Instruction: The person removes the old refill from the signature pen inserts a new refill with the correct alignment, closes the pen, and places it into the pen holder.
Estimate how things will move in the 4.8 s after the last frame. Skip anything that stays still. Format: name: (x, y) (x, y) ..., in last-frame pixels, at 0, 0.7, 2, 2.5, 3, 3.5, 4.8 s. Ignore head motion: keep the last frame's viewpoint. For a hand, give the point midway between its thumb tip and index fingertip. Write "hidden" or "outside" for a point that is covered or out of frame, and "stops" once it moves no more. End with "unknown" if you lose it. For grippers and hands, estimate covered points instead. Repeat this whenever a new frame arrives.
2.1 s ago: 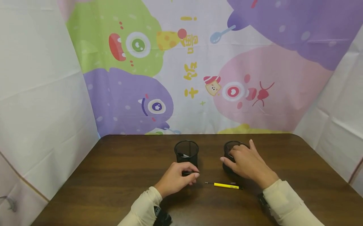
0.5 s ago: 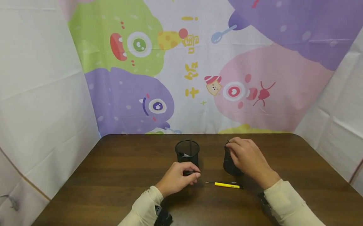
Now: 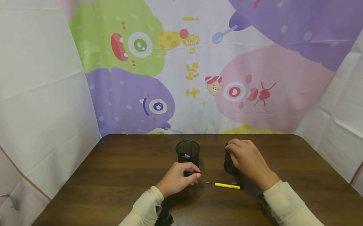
thin pen refill: (227, 144) (225, 145) (217, 156) (217, 157) (216, 160) (214, 164) (208, 168)
left hand: (198, 172) (198, 172) (198, 170) (197, 168) (196, 166) (196, 164) (198, 167)
right hand: (225, 147) (225, 149) (216, 156) (215, 155) (214, 158) (211, 162) (207, 166)

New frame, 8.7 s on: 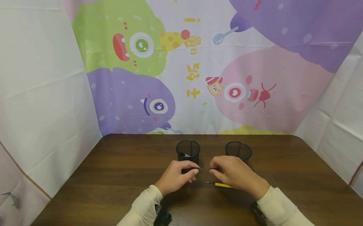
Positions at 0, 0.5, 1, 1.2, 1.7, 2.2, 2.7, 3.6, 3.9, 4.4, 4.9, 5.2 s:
right hand: (208, 168) (206, 169) (205, 169) (204, 170) (202, 170) (201, 170) (208, 167) (206, 170) (206, 170) (207, 169) (209, 170) (210, 170)

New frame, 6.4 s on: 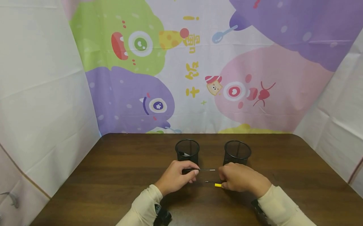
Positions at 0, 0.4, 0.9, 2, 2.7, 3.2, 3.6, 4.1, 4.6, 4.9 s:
yellow pen barrel: (223, 186) (223, 185) (223, 184) (220, 182) (219, 179) (220, 178) (221, 174) (221, 172) (224, 170) (223, 170)
right hand: (219, 180) (221, 181) (222, 181) (219, 179) (217, 176) (218, 175) (217, 172) (217, 171) stops

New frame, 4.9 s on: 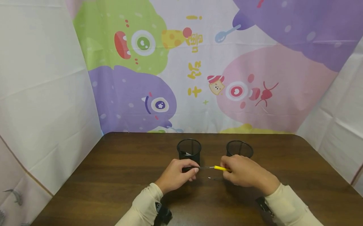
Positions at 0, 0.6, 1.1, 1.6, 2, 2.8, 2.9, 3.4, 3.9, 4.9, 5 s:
yellow pen barrel: (226, 169) (225, 169) (223, 167) (221, 168) (219, 168) stops
right hand: (221, 169) (218, 169) (217, 168) (213, 168) (212, 169) stops

